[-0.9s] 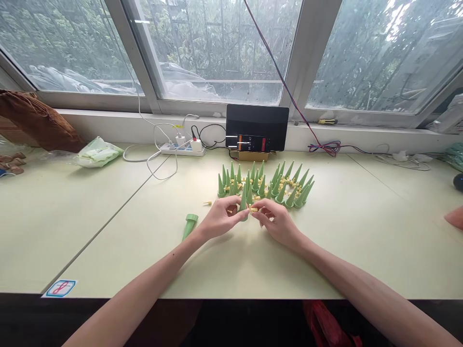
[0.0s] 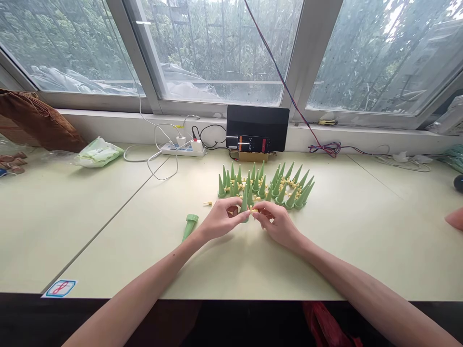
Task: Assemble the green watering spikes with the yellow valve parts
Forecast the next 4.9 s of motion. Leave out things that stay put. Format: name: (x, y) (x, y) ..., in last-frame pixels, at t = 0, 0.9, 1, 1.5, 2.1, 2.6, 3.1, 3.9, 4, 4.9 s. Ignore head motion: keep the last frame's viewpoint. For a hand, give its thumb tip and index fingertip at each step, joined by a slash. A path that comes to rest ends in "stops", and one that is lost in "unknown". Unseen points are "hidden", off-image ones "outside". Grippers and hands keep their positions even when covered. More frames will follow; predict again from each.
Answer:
right hand: (254, 213)/(254, 215) (255, 211)/(255, 217) (256, 210)/(259, 222) (254, 213)/(254, 213) (253, 214)/(253, 214) (255, 212)/(259, 223) (254, 214)/(255, 217) (255, 213)/(258, 222) (253, 214)/(255, 217) (254, 213)/(258, 223)

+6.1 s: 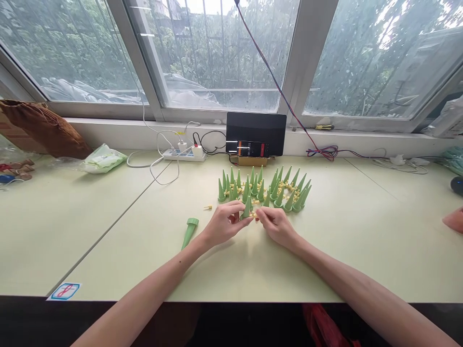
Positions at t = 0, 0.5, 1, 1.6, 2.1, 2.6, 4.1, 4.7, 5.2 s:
green watering spike: (247, 209) (226, 196) (209, 195) stops
yellow valve part: (255, 216) (231, 203) (214, 199) stops
green watering spike: (190, 231) (190, 231) (190, 231) (190, 231) (188, 238) (210, 224) (249, 216) (248, 211) (245, 213)
left hand: (254, 218)/(240, 224) (231, 205)/(224, 209) (214, 199)/(212, 198) (214, 204)/(210, 199) (201, 219)/(195, 219) (222, 210)/(217, 211) (252, 210)/(247, 221) (252, 212)/(250, 219) (250, 211)/(252, 218)
right hand: (259, 208)/(262, 225) (257, 209)/(263, 222) (256, 212)/(271, 221) (255, 212)/(270, 224) (255, 212)/(270, 224) (255, 213)/(269, 225) (248, 226)/(251, 226) (252, 221)/(254, 230) (255, 216)/(254, 229)

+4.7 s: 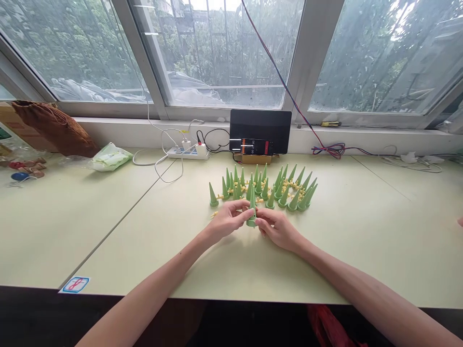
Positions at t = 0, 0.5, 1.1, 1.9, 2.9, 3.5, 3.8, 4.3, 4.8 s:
green watering spike: (252, 209) (250, 211) (219, 191) (224, 199) (241, 207) (244, 205) (246, 205) (248, 206) (249, 209)
yellow valve part: (231, 212) (231, 212) (231, 212) hidden (255, 224) (260, 221) (265, 207) (260, 209) (259, 213)
left hand: (256, 210)/(254, 217) (254, 209)/(256, 216) (224, 187)/(222, 198) (229, 194)/(226, 204) (245, 204)/(232, 215) (247, 203)/(240, 214) (249, 204)/(246, 213) (251, 206)/(244, 215) (253, 209)/(242, 216)
right hand: (256, 219)/(257, 228) (258, 214)/(258, 227) (243, 229)/(238, 225) (239, 218)/(237, 223) (259, 221)/(254, 226) (260, 215)/(262, 218) (268, 203)/(266, 205) (263, 210)/(262, 209) (260, 214)/(259, 213)

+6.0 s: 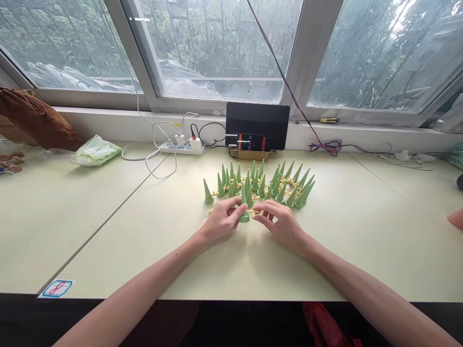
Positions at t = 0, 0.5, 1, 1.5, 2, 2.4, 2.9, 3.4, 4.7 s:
right hand: (255, 216)/(251, 213) (254, 217)/(255, 222) (254, 214)/(258, 227) (256, 216)/(250, 215) (253, 215)/(258, 227) (254, 216)/(254, 216) (253, 219)/(255, 222) (255, 214)/(260, 225) (254, 214)/(260, 227)

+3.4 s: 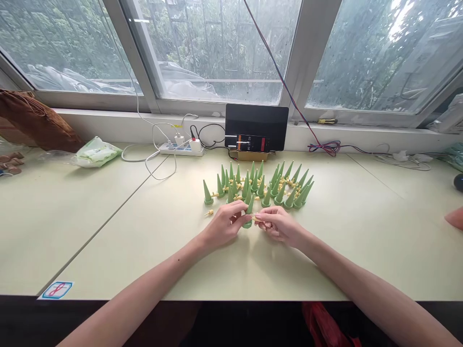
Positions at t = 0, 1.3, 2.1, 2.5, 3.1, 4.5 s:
right hand: (254, 215)/(259, 226) (253, 215)/(259, 227) (253, 220)/(256, 225) (255, 216)/(261, 227) (255, 217)/(252, 213) (255, 218)/(253, 217)

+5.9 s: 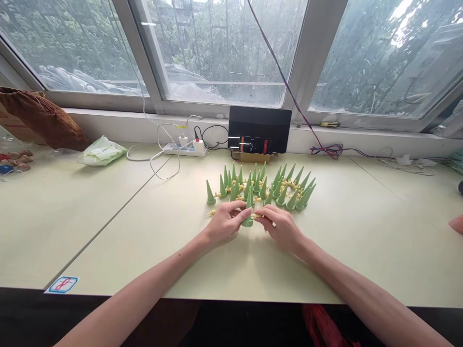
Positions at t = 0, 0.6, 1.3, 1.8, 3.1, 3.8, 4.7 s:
green watering spike: (248, 209) (252, 215) (251, 219) (251, 220) (251, 217) (253, 218) (255, 225)
left hand: (255, 210)/(244, 221) (254, 217)/(254, 221) (255, 212)/(249, 221) (254, 217)/(253, 207) (254, 217)/(247, 235) (253, 224)/(260, 216) (257, 222)/(248, 226)
right hand: (258, 217)/(254, 220) (256, 217)/(262, 229) (262, 213)/(260, 219) (261, 213)/(262, 224) (260, 216)/(260, 226) (260, 212)/(267, 227) (263, 212)/(264, 223)

